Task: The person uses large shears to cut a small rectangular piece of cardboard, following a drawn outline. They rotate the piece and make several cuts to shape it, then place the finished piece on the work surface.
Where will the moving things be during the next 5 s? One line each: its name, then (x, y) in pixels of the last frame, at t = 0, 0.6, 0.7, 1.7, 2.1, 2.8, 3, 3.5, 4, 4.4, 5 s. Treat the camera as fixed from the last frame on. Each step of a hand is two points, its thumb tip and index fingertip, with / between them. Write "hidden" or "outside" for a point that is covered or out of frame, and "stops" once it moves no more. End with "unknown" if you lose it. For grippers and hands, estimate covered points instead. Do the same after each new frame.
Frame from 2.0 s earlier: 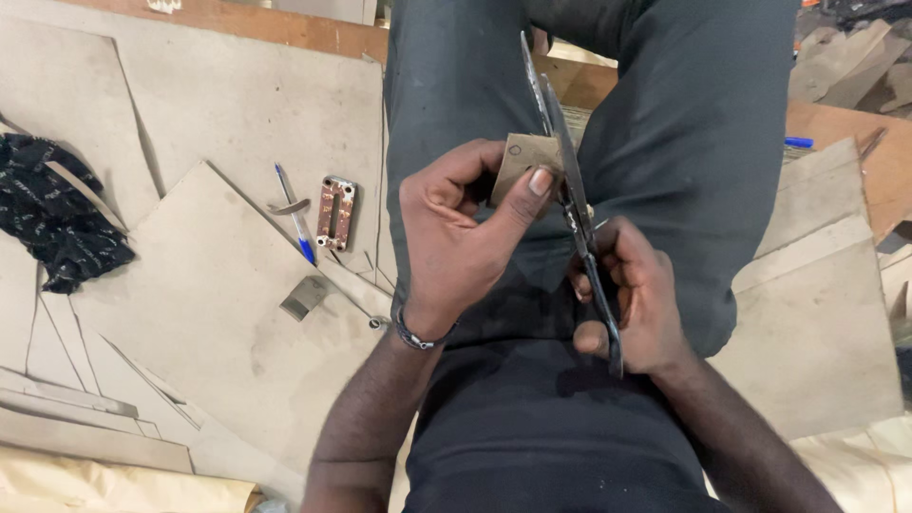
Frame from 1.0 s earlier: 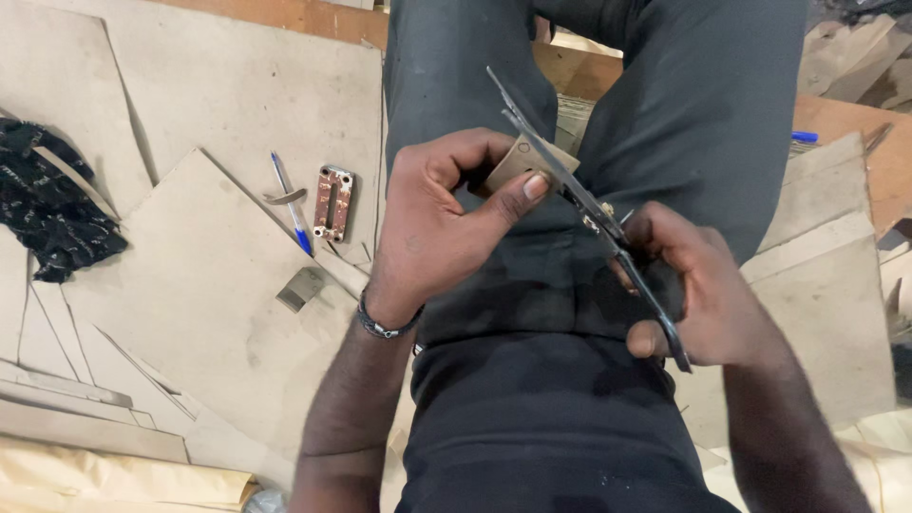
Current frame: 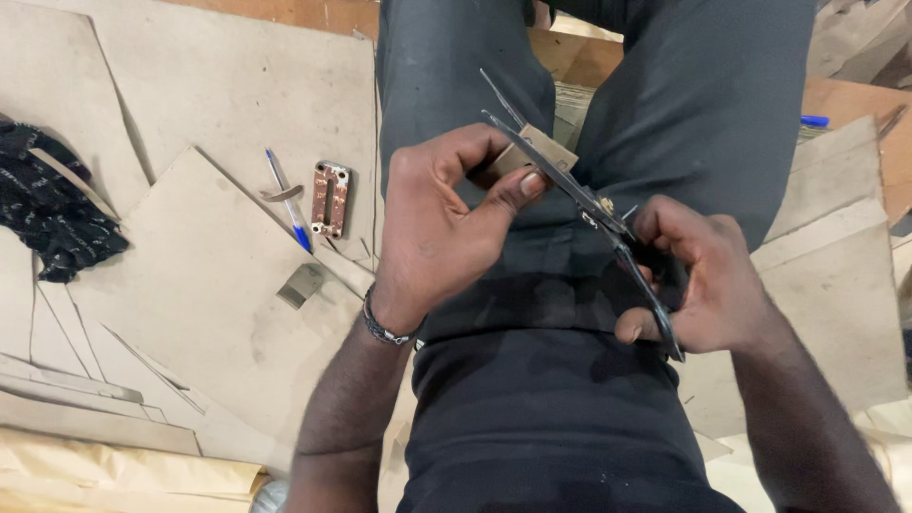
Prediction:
large metal shears with black handles: (596, 212) (597, 209) (597, 212) (608, 214) (585, 211) (639, 173) (696, 121) (721, 93) (669, 163) (603, 275) (593, 260)
slotted rectangular cardboard piece: (536, 155) (537, 152) (543, 159) (538, 145) (524, 140) (525, 152) (563, 216) (570, 154) (479, 118) (484, 124) (511, 157)
left hand: (543, 173)/(532, 171) (543, 168)/(534, 172) (550, 177)/(538, 176) (541, 167)/(530, 145) (535, 153)/(521, 131) (532, 176)/(533, 128) (588, 228)/(591, 153) (567, 218)/(571, 160) (495, 193)/(519, 95) (492, 203)/(531, 102) (521, 232)/(564, 144)
right hand: (622, 336)/(658, 259) (632, 339)/(649, 259) (641, 345)/(640, 258) (656, 337)/(638, 265) (617, 351)/(590, 264) (661, 311)/(624, 225) (633, 251)/(657, 202) (631, 190)/(638, 181) (723, 229)/(641, 237) (702, 400)/(634, 325) (695, 400)/(619, 318)

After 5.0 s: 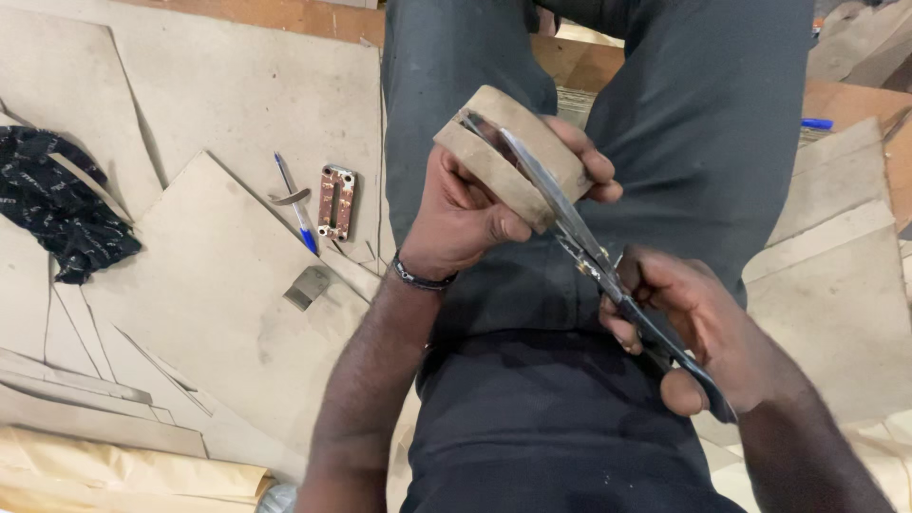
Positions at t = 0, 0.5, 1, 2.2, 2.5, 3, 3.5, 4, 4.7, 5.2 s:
large metal shears with black handles: (593, 259) (592, 259) (590, 262) (593, 265) (593, 262) (647, 187) (701, 74) (639, 85) (646, 126) (737, 78)
slotted rectangular cardboard piece: (510, 157) (511, 159) (510, 163) (499, 178) (502, 176) (419, 140) (532, 171) (541, 175) (476, 156) (560, 144)
left hand: (520, 230)/(562, 144) (518, 228)/(560, 146) (516, 229)/(563, 147) (520, 228)/(560, 155) (520, 230)/(557, 150) (474, 194)/(456, 93) (572, 209)/(584, 162) (560, 221)/(589, 211) (521, 191)/(509, 166) (579, 203)/(578, 178)
right hand: (693, 397)/(620, 319) (689, 396)/(618, 314) (676, 392)/(616, 313) (682, 389)/(647, 320) (673, 380)/(647, 317) (659, 314)/(633, 245) (583, 209)/(632, 179) (603, 234)/(586, 184) (595, 190)/(625, 179) (610, 200)/(658, 172)

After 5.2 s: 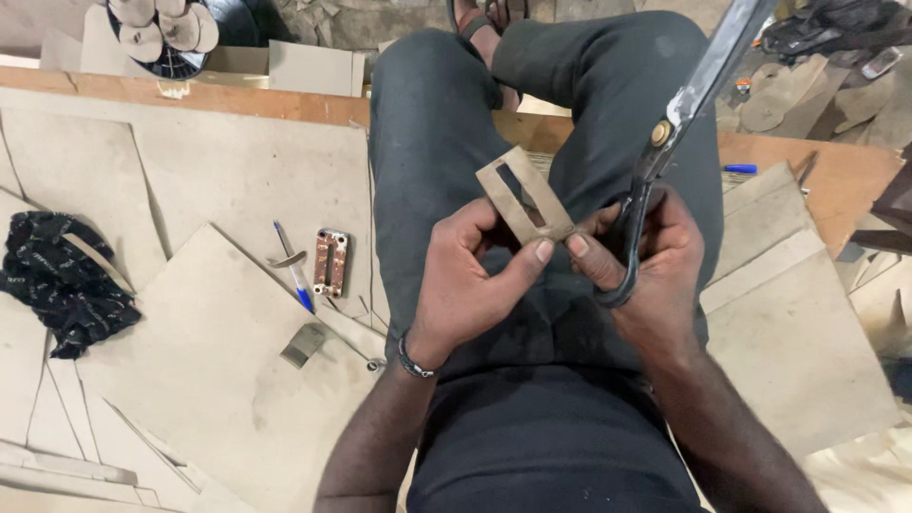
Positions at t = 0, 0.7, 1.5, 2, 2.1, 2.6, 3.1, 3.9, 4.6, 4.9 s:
large metal shears with black handles: (660, 138) (573, 250) (560, 250) (563, 249) (564, 248) (569, 250) (586, 259) (565, 276) (558, 271) (553, 267)
slotted rectangular cardboard piece: (524, 198) (488, 163) (479, 153) (482, 156) (483, 163) (484, 166) (444, 142) (485, 192) (510, 189) (509, 185)
left hand: (545, 246)/(542, 225) (505, 201)/(509, 202) (514, 206)/(507, 218) (516, 208)/(508, 218) (519, 206)/(513, 210) (518, 207)/(517, 212) (469, 185)/(470, 167) (486, 238)/(470, 243) (485, 237)/(486, 228) (486, 230)/(488, 227)
right hand: (573, 242)/(611, 216) (598, 372)/(588, 303) (581, 370)/(581, 300) (593, 370)/(591, 309) (591, 371)/(591, 309) (587, 368)/(599, 309) (626, 374)/(607, 311) (634, 385)/(600, 324) (630, 372)/(618, 316) (621, 374)/(599, 316)

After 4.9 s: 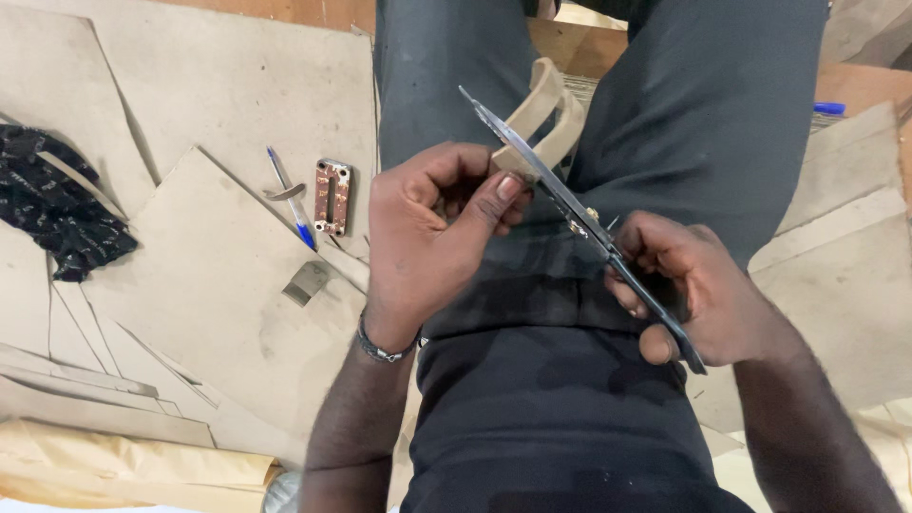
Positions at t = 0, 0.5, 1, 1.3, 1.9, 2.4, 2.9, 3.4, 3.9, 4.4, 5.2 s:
large metal shears with black handles: (584, 222) (576, 218) (581, 216) (584, 217) (572, 212) (555, 233) (531, 245) (519, 254) (497, 283) (506, 294) (659, 194)
slotted rectangular cardboard piece: (544, 121) (544, 119) (539, 115) (535, 118) (522, 112) (485, 152) (466, 172) (421, 197) (396, 245) (414, 255) (239, 226)
left hand: (512, 177)/(514, 172) (511, 174)/(510, 181) (510, 173)/(508, 178) (513, 174)/(513, 182) (514, 178)/(507, 178) (493, 206)/(468, 189) (471, 208)/(451, 196) (430, 227)/(429, 219) (325, 195)/(394, 203) (417, 237)/(411, 195) (244, 231)/(216, 197)
right hand: (654, 355)/(629, 280) (641, 355)/(613, 271) (641, 347)/(643, 275) (638, 343)/(647, 273) (600, 336)/(638, 264) (606, 354)/(617, 289) (571, 365)/(593, 299) (575, 370)/(585, 304) (541, 389)/(572, 306) (553, 391)/(601, 306) (682, 309)/(697, 233)

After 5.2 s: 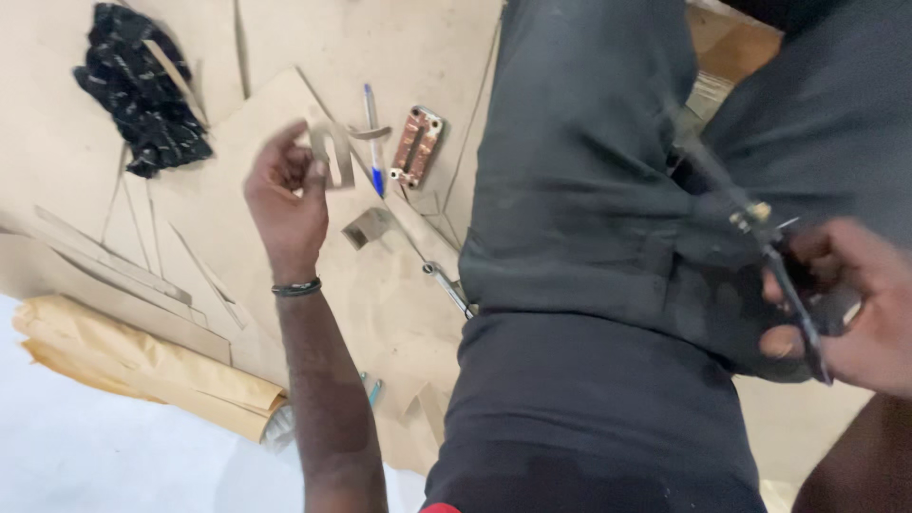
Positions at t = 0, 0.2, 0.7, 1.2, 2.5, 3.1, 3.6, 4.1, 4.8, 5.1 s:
large metal shears with black handles: (754, 219) (797, 149) (776, 114) (712, 95) (858, 94) (829, 66) (853, 74) (904, 90) (824, 171) (815, 168)
slotted rectangular cardboard piece: (331, 154) (345, 189) (320, 185) stops
curled cardboard piece with pen marks: (366, 227) (366, 227) (361, 232) (535, 239) (698, 154) (705, 149) (705, 153) (709, 160) (702, 142) (695, 143)
left hand: (321, 162)/(303, 122) (333, 188)/(321, 158) (385, 223)/(347, 213) (514, 276)/(505, 221) (658, 186)/(657, 122) (662, 196)/(658, 115) (663, 186)/(658, 144) (678, 197)/(667, 140) (692, 187)/(663, 127) (682, 183)/(660, 129)
right hand: (748, 343)/(784, 269) (774, 289)/(786, 232) (768, 255)/(765, 207) (640, 233)/(659, 168) (706, 194)/(769, 179) (703, 186)/(761, 169) (700, 180)/(762, 160) (717, 179)/(783, 169) (733, 173)/(752, 150) (710, 171)/(730, 153)

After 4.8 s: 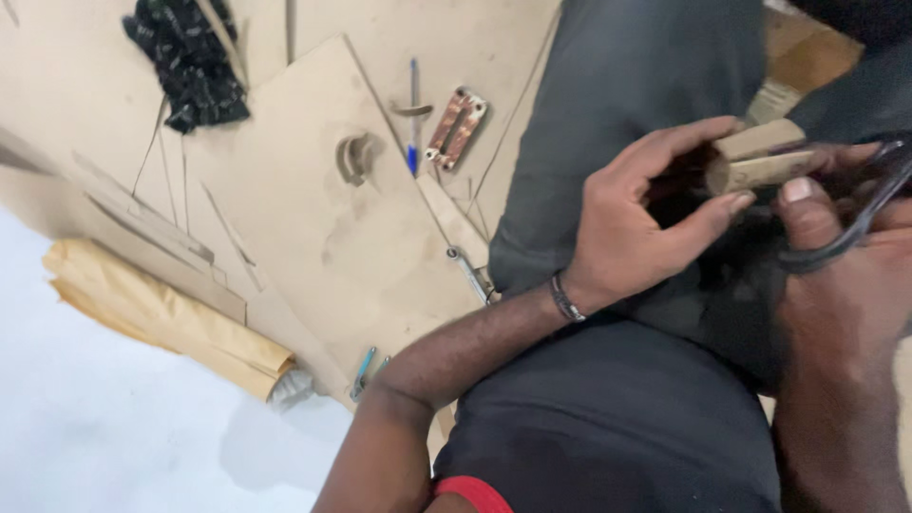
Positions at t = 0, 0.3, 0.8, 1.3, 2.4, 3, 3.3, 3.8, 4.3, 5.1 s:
large metal shears with black handles: (881, 200) (873, 195) outside outside outside outside outside (786, 209) (723, 212) (727, 208)
curled cardboard piece with pen marks: (760, 157) (755, 156) (735, 158) (726, 161) (692, 131) (721, 155) (721, 155) (681, 46) (710, 70) (710, 79)
left hand: (740, 202)/(719, 137) (730, 197)/(715, 138) (725, 195)/(720, 133) (710, 198)/(700, 136) (680, 150)/(680, 116) (711, 189)/(713, 139) (714, 178)/(698, 180) (662, 64)/(664, 83) (692, 96)/(676, 117) (695, 103)/(679, 123)
right hand: (782, 191)/(806, 169) (760, 187)/(783, 170) (753, 187)/(811, 180) (751, 186)/(810, 166) (754, 173)/(833, 170) (745, 179)/(816, 170) (746, 177)/(816, 166) (743, 328)/(761, 281) (708, 351)/(730, 284) (705, 325)/(732, 284)

